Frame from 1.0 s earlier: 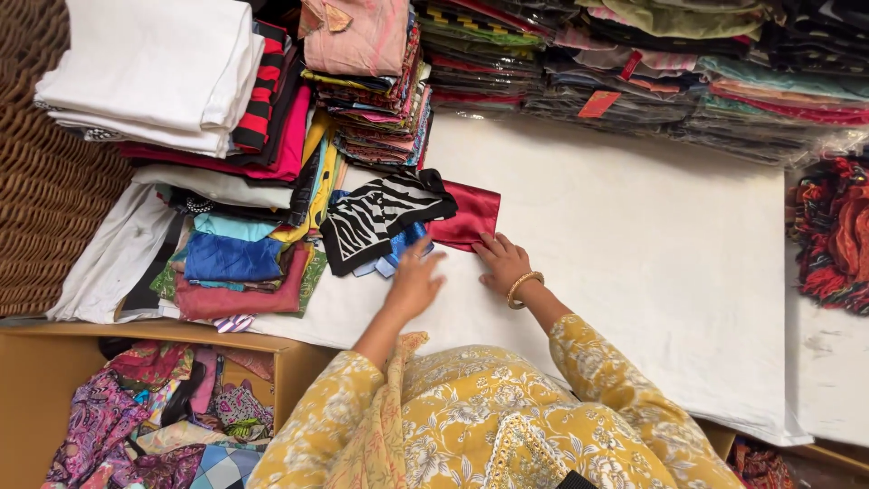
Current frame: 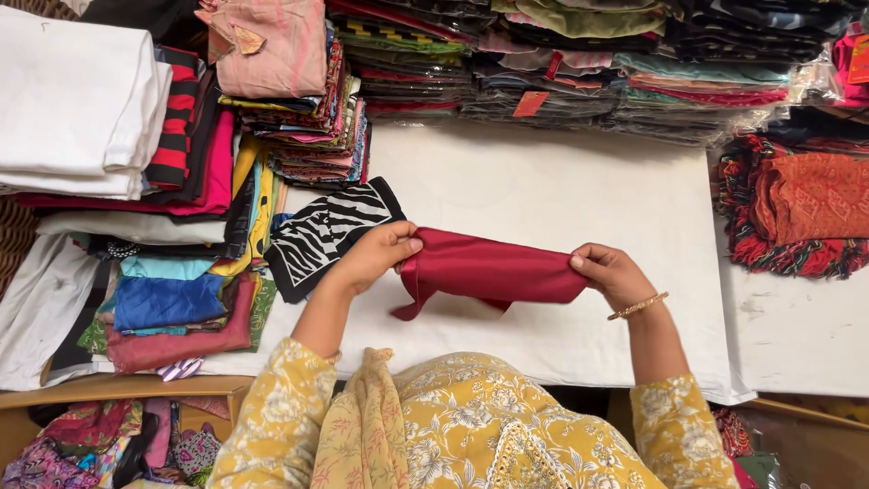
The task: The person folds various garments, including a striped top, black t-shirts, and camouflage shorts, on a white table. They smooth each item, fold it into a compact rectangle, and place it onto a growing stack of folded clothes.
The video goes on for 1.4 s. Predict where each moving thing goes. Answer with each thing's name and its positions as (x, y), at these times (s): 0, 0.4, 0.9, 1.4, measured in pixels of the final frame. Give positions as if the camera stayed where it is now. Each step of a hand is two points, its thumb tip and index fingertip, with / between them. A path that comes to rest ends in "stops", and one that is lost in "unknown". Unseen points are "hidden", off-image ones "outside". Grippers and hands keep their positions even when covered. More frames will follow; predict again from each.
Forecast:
dark red satin handkerchief: (492, 269) (512, 227) (513, 231) (510, 270)
left hand: (421, 243)/(428, 243) (443, 206)/(445, 187) (450, 283)/(455, 276) (445, 304)/(443, 299)
right hand: (571, 257)/(570, 261) (560, 208)/(567, 190) (556, 282)/(556, 273) (560, 315)/(560, 313)

